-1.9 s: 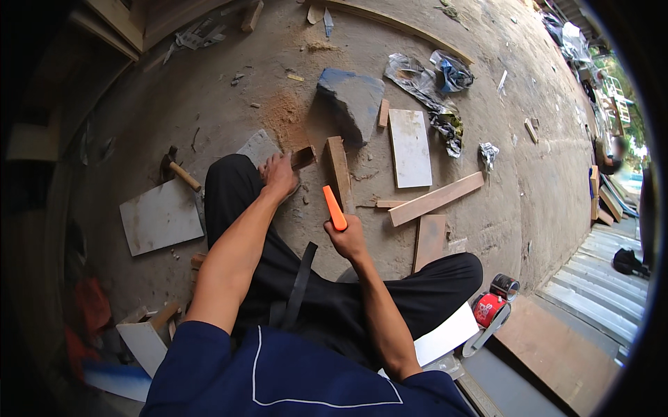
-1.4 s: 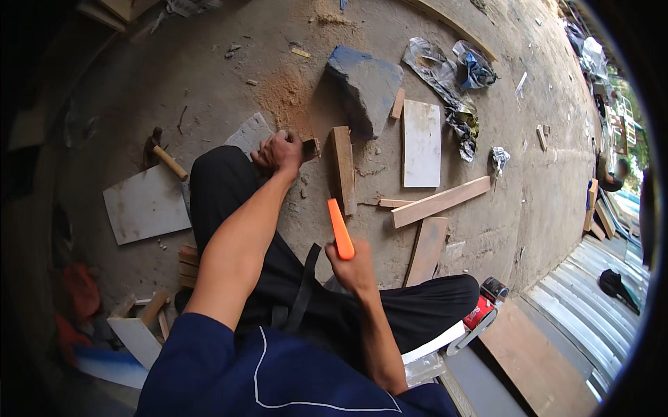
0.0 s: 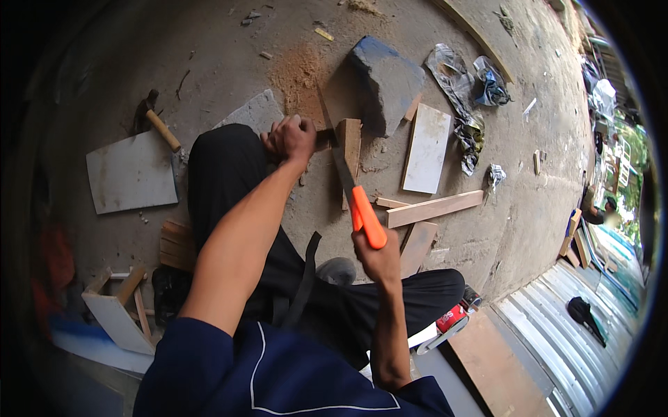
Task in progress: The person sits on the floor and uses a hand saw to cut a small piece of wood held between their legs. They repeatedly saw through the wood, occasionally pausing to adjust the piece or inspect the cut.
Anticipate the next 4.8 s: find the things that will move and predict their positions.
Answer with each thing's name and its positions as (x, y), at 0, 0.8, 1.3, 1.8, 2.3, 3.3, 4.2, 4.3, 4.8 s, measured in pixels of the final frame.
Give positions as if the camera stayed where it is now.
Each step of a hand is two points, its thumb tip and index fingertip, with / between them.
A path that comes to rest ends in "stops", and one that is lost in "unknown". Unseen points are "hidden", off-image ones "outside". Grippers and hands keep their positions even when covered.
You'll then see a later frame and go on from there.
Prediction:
hand saw with orange handle: (350, 182) (339, 180) (348, 182) (349, 164) (345, 184) (340, 183) (329, 144) (333, 199) (334, 213)
small dark wood block: (320, 140) (315, 134) (320, 133) (322, 135) (316, 140) (307, 140) (310, 139) (303, 140) (306, 144)
left hand: (302, 118)/(299, 124) (307, 115)/(299, 122) (308, 118)/(303, 125) (307, 115)/(304, 124) (304, 121)/(299, 129) (303, 120)/(292, 129) stops
right hand: (355, 236)/(358, 241) (330, 230)/(336, 232) (345, 237)/(351, 240) (348, 215)/(352, 219) (337, 239)/(341, 241) (324, 241)/(328, 231) (310, 205)/(314, 194) (323, 263)/(327, 244) (325, 272)/(331, 254)

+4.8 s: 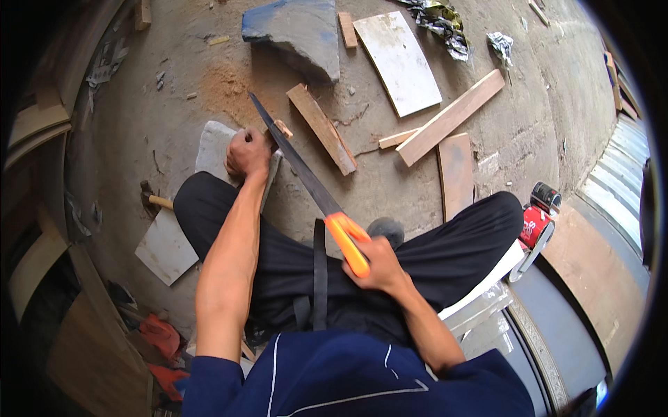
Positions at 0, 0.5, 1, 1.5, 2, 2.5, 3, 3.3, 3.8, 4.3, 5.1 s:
hand saw with orange handle: (318, 194) (284, 140) (273, 124) (333, 188) (332, 170) (292, 116) (309, 142) (292, 114) (324, 161) (349, 195) (350, 197)
small dark wood block: (272, 139) (275, 134) (276, 136) (281, 137) (288, 130) (291, 125) (291, 125) (291, 124) (288, 129) stops
left hand: (251, 128)/(252, 139) (256, 123)/(258, 132) (256, 126)/(260, 135) (257, 128)/(260, 137) (267, 125)/(269, 130) (264, 117)/(266, 123) (266, 121)/(268, 127) (268, 120)/(271, 127) (261, 120)/(264, 127) (264, 123)/(267, 130) (262, 125)/(264, 133)
right hand: (337, 256)/(335, 236) (303, 202)/(306, 183) (299, 178)/(305, 177) (355, 248)/(359, 246) (360, 232)/(367, 236) (316, 165)/(325, 170) (335, 195)/(342, 195) (318, 166)/(327, 169) (346, 218)/(354, 221) (367, 246)/(374, 247) (373, 256)/(377, 256)

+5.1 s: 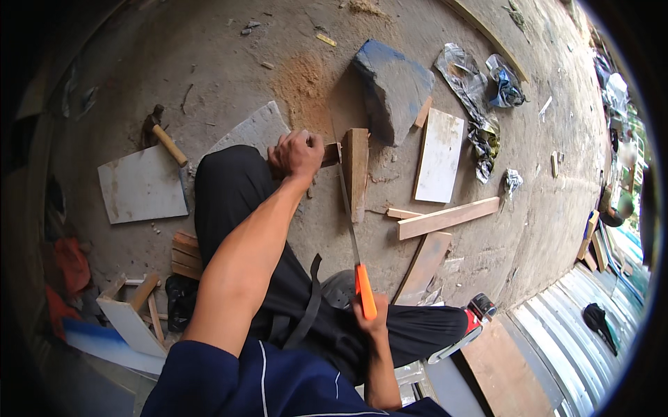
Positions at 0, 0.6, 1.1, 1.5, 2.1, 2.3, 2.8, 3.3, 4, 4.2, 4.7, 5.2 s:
hand saw with orange handle: (354, 241) (346, 202) (346, 216) (348, 196) (352, 231) (349, 190) (357, 233) (359, 224) (352, 230) (353, 225) (348, 193) (357, 235)
left hand: (311, 136)/(307, 144) (309, 132)/(305, 141) (311, 128)/(305, 134) (312, 130)/(307, 139) (312, 131)/(305, 137) (310, 123)/(305, 131) (308, 130)/(302, 139) stops
right hand: (352, 298)/(355, 299) (340, 253)/(345, 254) (336, 275)/(339, 275) (340, 251)/(343, 251) (349, 289)/(351, 288) (345, 243)/(348, 242) (354, 292)/(357, 290) (358, 283)/(360, 283) (347, 278)/(352, 278) (350, 278)/(354, 276) (344, 242)/(348, 243) (353, 285)/(358, 285)

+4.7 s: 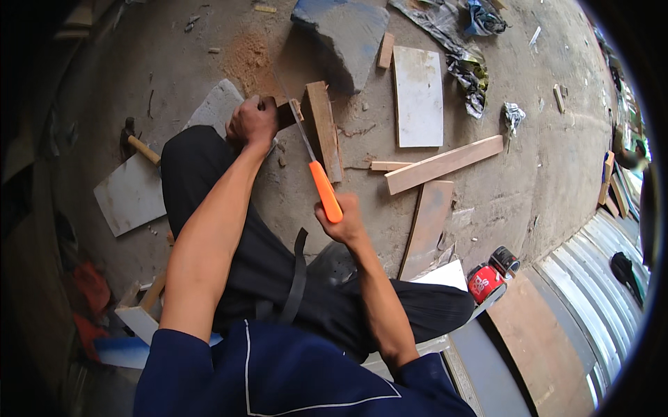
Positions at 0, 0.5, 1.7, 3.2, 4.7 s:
hand saw with orange handle: (311, 154) (334, 199) (312, 155) (306, 186) (293, 142)
small dark wood block: (283, 117) (284, 113) (289, 112) (275, 107) (271, 107)
left hand: (266, 99)/(263, 109) (265, 99)/(262, 108) (269, 99)/(267, 106) (258, 84)/(258, 93) (268, 121)/(258, 104)
right hand: (317, 207)/(322, 209) (338, 255)/(343, 253) (312, 208)/(319, 208) (310, 247)/(316, 248) (305, 202)/(316, 207)

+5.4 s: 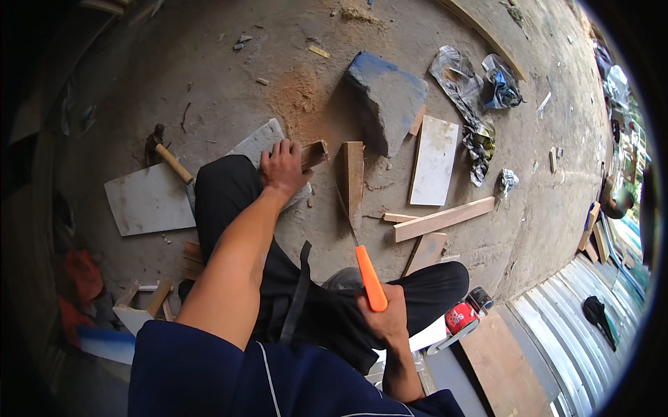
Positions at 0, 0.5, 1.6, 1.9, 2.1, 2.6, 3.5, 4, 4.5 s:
hand saw with orange handle: (355, 238) (339, 195) (345, 224) (341, 222) (345, 239) (350, 256) (352, 255) (339, 196) (341, 225)
small dark wood block: (309, 157) (311, 152) (322, 165) (317, 162) stops
left hand: (307, 169)/(297, 147) (308, 167)/(299, 145) (321, 181)/(308, 153) (320, 178)/(304, 150) stops
right hand: (354, 288)/(358, 288) (346, 262)/(355, 268) (350, 282)/(358, 291) (343, 281)/(350, 286) (347, 301)/(354, 305) (349, 310)/(358, 316) (346, 302)/(356, 307) (342, 267)/(351, 274) (344, 285)/(351, 289)

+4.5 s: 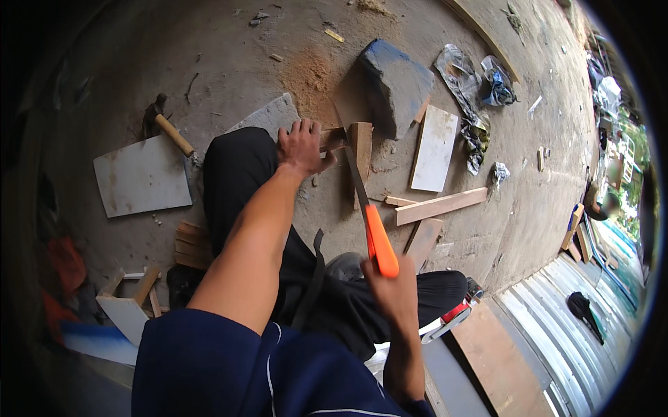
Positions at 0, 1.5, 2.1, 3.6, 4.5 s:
hand saw with orange handle: (363, 197) (358, 175) (375, 241) (369, 230) (372, 225)
right hand: (366, 258)/(371, 263) (358, 235)/(365, 244) (372, 292)/(376, 293) (356, 289)/(360, 283) (365, 286)/(369, 279)

